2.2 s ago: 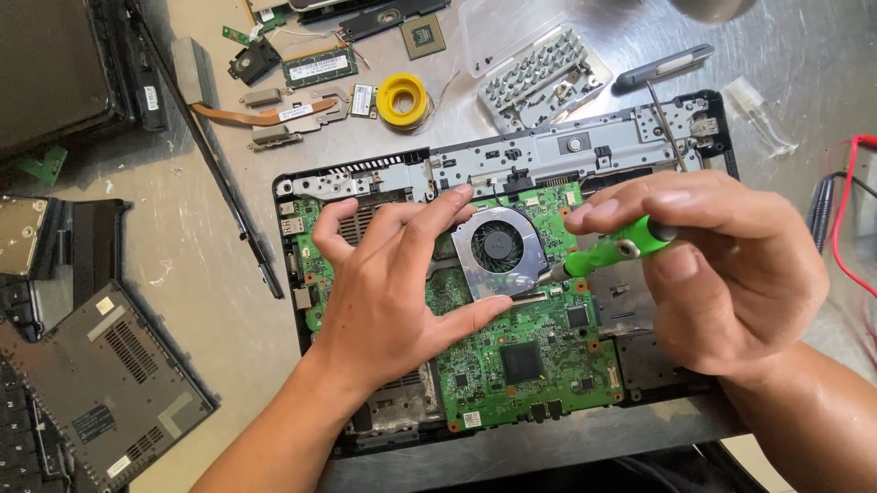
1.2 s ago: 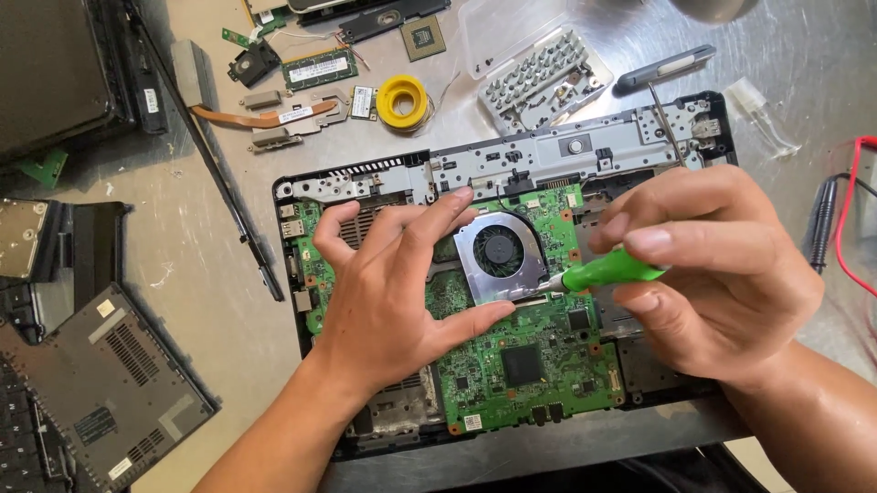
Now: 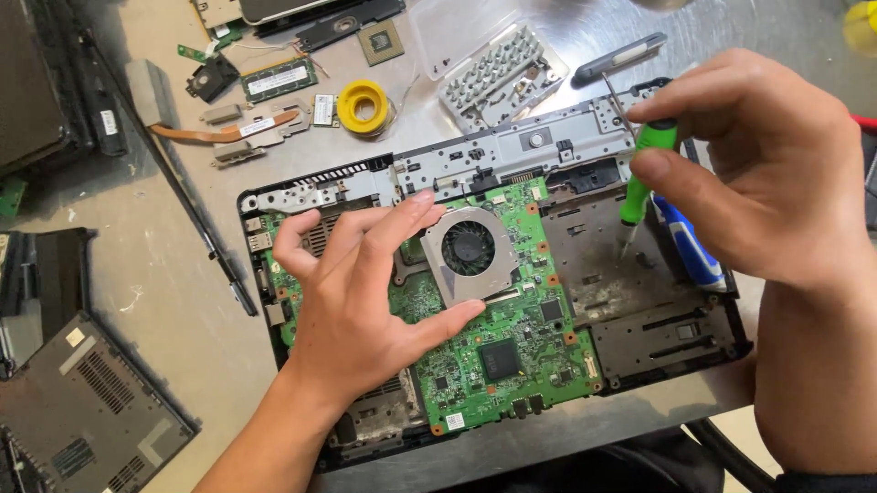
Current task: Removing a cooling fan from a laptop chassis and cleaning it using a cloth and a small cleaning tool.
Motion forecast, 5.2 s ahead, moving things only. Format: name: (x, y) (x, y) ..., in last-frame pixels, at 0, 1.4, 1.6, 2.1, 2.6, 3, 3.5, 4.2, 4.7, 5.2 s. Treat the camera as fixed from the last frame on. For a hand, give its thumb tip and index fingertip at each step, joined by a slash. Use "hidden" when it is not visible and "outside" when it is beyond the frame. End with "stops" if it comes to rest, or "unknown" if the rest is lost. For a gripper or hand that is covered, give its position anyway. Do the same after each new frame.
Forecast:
green screwdriver: (641, 181) (649, 159) (649, 159) (639, 161) (649, 164) (654, 169) (688, 134) (695, 146) (594, 220) (572, 248)
silver metal fan cover plate: (470, 255) (478, 251) (478, 251) (478, 252) (478, 251) (478, 252) (479, 256) (458, 249) (459, 258) (478, 271)
left hand: (482, 301)/(422, 203) (484, 303)/(426, 209) (483, 302)/(426, 207) (486, 304)/(428, 210) (484, 304)/(430, 209) (484, 304)/(430, 210) (489, 310)/(428, 210) (482, 307)/(407, 211) (486, 317)/(413, 218) (498, 334)/(446, 222)
right hand: (640, 151)/(647, 108) (637, 126)/(636, 113) (640, 124)/(639, 111) (657, 122)/(649, 108) (652, 119)/(643, 105) (652, 119)/(650, 105) (750, 100)/(762, 48) (661, 173)/(660, 105) (543, 290)/(512, 237) (522, 305)/(517, 271)

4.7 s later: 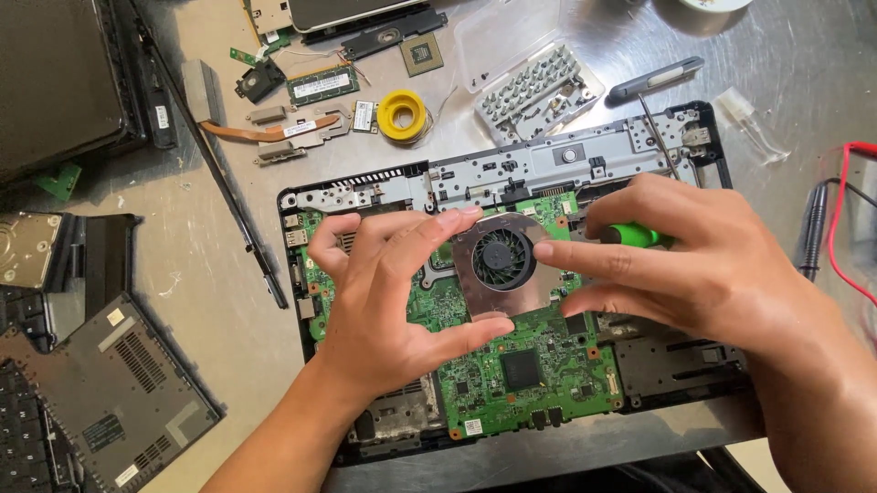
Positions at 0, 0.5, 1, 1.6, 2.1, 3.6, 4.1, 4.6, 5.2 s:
green screwdriver: (628, 237) (604, 263) (748, 125) (807, 113) (806, 113) hidden hidden (818, 175) (783, 149)
black cooling fan: (499, 257) (512, 266) (499, 257) (493, 256) (489, 257) (488, 250) (482, 251) (485, 251) (440, 237)
silver metal fan cover plate: (504, 266) (521, 278) (728, 89) (742, 90) (732, 98) stops
left hand: (515, 325)/(452, 224) (525, 343)/(483, 231) (503, 326)/(463, 197) (492, 307)/(450, 208) (498, 311)/(423, 205) (496, 291)/(470, 279) (487, 280)/(465, 257) (488, 290)/(452, 272) (434, 249)/(417, 202)
right hand: (571, 302)/(545, 248) (549, 316)/(548, 282) (683, 150)/(729, 113) (716, 118)/(746, 113) (718, 121)/(742, 106) unknown

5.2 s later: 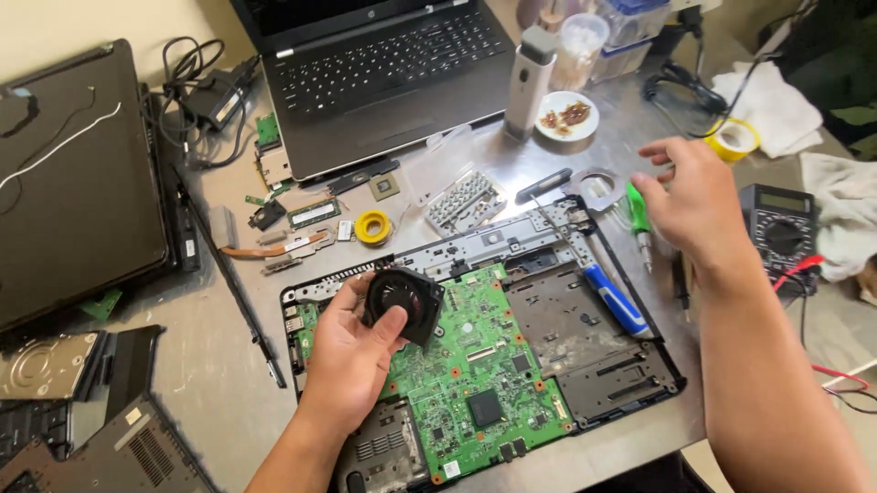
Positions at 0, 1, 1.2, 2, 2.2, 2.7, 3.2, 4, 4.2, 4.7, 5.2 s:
black cooling fan: (403, 303) (384, 316) (364, 314) outside outside outside outside outside outside outside outside
white cloth: (843, 212) (773, 163) (759, 153) (534, 425) outside outside outside outside outside outside outside
left hand: (399, 310)/(385, 281) (355, 309)/(364, 273) (331, 312)/(337, 269) outside/(500, 407) outside outside outside outside outside outside outside

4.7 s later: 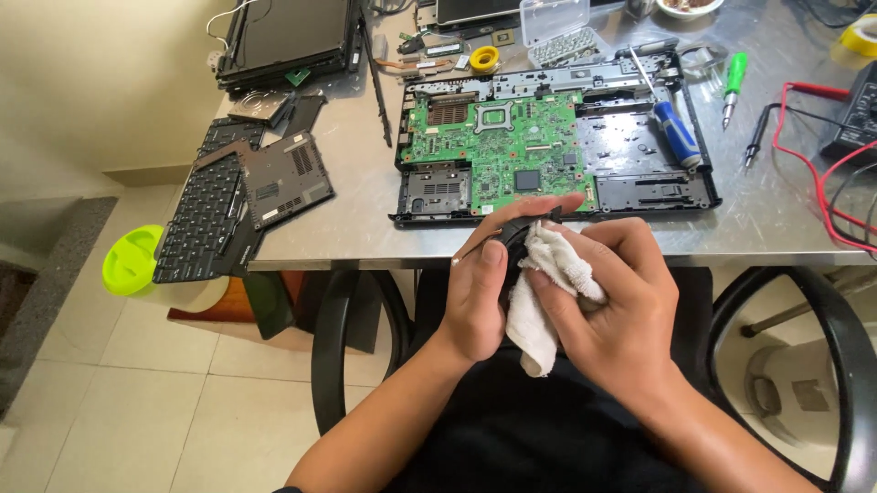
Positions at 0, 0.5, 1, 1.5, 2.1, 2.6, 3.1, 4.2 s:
black cooling fan: (518, 244) (529, 248) (542, 233) (475, 215) (524, 196) (504, 210) (549, 250) (564, 264)
white cloth: (545, 289) (559, 284) (573, 284) hidden hidden outside stops
gray utility knife: (645, 50) (645, 50) (645, 50) (645, 50) (645, 50) (631, 38) (676, 132) (617, 222)
left hand: (500, 248)/(553, 208) (521, 241)/(569, 209) (537, 229)/(571, 220) (434, 183)/(485, 168) (527, 197)/(508, 170) (507, 199)/(478, 166) (547, 241)/(526, 198) (569, 265)/(543, 209)
right hand: (539, 268)/(552, 227) (556, 254)/(567, 232) (575, 272)/(554, 255) unknown

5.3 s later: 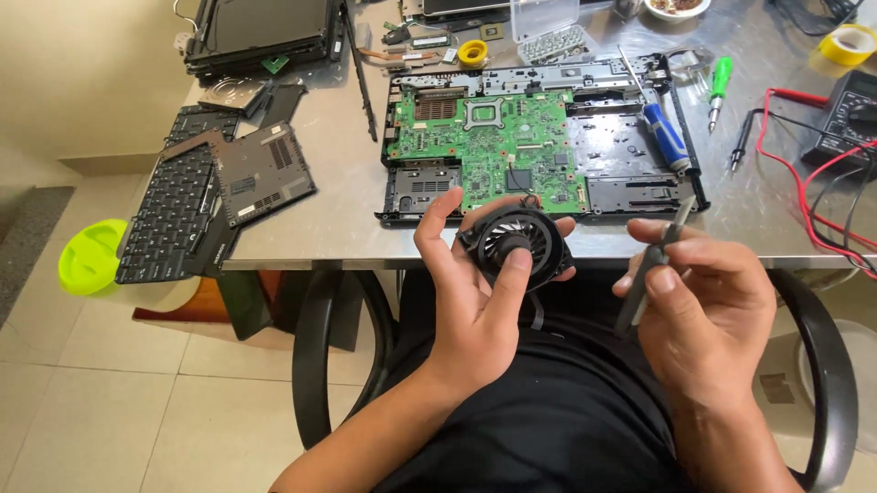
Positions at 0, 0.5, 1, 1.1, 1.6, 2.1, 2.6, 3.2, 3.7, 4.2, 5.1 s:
black cooling fan: (514, 248) (488, 234) (478, 243) (476, 247) (478, 277) (477, 291) (480, 293) (473, 289) (473, 289) (483, 291) (487, 274)
gray utility knife: (648, 274) (602, 330) (583, 326) (570, 325) (553, 337) (544, 333) (543, 328) (538, 331) (538, 328) (542, 322) (545, 307)
left hand: (521, 254)/(470, 197) (468, 237)/(468, 189) (423, 281)/(447, 204) (427, 289)/(444, 214) (482, 338)/(440, 250) (469, 343)/(430, 268) (469, 347)/(434, 268) (469, 341)/(427, 265) (471, 342)/(433, 265) (478, 342)/(444, 265) (455, 312)/(445, 222)
right hand: (658, 280)/(678, 256) (615, 317)/(596, 276) (587, 338)/(586, 308) (580, 337)/(576, 308) (560, 343)/(547, 311) (549, 345)/(539, 306) (554, 345)/(542, 304) (548, 346)/(534, 309) (546, 342)/(535, 307) (550, 336)/(539, 301) (555, 326)/(546, 290)

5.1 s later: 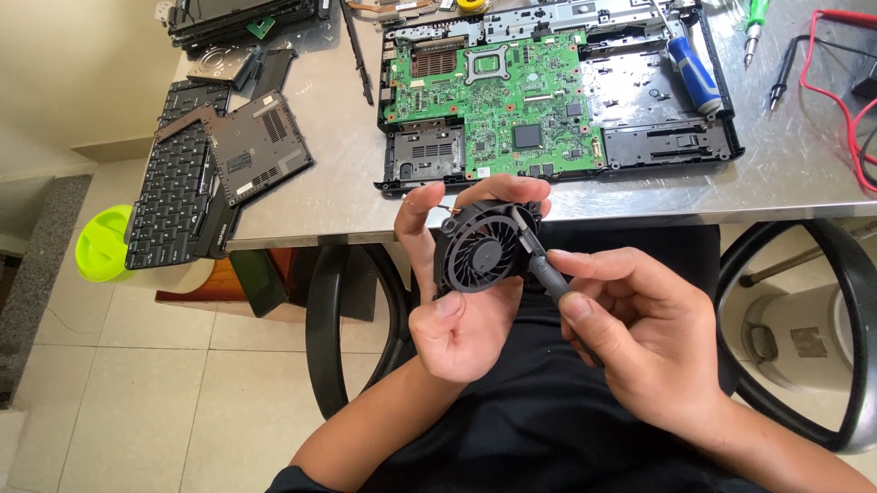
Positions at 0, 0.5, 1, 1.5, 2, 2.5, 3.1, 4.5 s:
black cooling fan: (485, 251) (487, 244) (493, 242) (498, 240) (499, 241) (501, 240) (494, 229) (495, 240)
gray utility knife: (554, 282) (560, 282) (592, 282) (594, 282) (598, 281) (601, 282) (602, 284) (605, 302)
left hand: (452, 293)/(436, 194) (449, 270)/(459, 191) (455, 257)/(480, 197) (470, 248)/(495, 191) (480, 237)/(511, 196) (489, 245)/(539, 192) (490, 256)/(531, 171) (453, 270)/(522, 150)
right hand: (565, 300)/(555, 261) (573, 291)/(556, 255) (612, 265)/(568, 247) (612, 267)/(573, 245) (614, 263)/(574, 244) (612, 261)/(576, 249) (612, 263)/(573, 244) (621, 284)/(584, 263)

